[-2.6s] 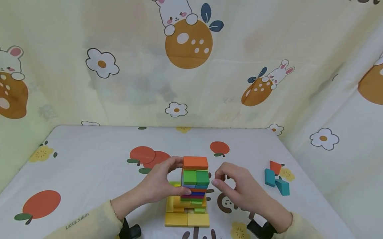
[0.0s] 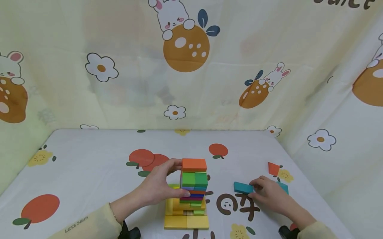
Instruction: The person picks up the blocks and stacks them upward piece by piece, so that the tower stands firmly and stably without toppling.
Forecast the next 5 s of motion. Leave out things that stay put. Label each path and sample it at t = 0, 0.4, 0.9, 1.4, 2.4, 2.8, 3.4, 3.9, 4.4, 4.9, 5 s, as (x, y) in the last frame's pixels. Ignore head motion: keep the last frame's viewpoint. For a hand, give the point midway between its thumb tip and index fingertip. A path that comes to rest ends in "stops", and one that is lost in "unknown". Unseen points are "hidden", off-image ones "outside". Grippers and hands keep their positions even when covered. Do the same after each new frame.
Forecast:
teal rectangular block: (244, 188) (244, 188) (231, 168) (197, 173) stops
right hand: (252, 189) (255, 189) (244, 172) (215, 175) (212, 177) (209, 168) (203, 170) (203, 169) (213, 158) (266, 148) (271, 153)

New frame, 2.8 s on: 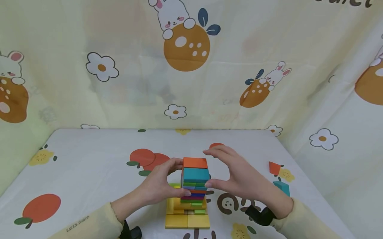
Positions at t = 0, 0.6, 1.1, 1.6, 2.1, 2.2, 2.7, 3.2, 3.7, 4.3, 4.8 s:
orange triangular block: (275, 168) (275, 168) (275, 168) (275, 168) (275, 168) (275, 168) (262, 171) (244, 177) (243, 175) (208, 152) (195, 157)
right hand: (210, 168) (203, 169) (204, 169) (214, 158) (267, 147) (271, 152) (261, 172) (251, 175) (251, 172) (219, 152) (206, 155)

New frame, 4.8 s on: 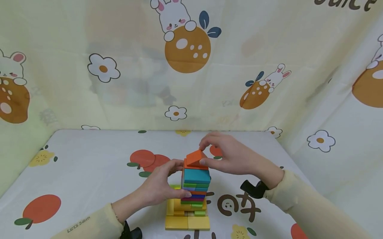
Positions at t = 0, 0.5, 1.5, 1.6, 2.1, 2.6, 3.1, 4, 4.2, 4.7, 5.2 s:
teal triangular block: (282, 192) (282, 192) (282, 192) (282, 192) (282, 192) (282, 192) (279, 191) (246, 201) (244, 198) (220, 171) (196, 173)
right hand: (206, 156) (204, 157) (204, 158) (204, 158) (222, 149) (269, 165) (280, 189) (254, 198) (252, 195) (232, 171) (209, 173)

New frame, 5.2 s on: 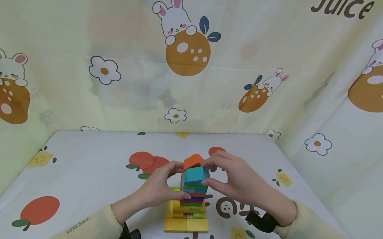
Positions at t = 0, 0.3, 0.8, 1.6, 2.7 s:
right hand: (209, 174) (207, 174) (207, 173) (207, 166) unknown

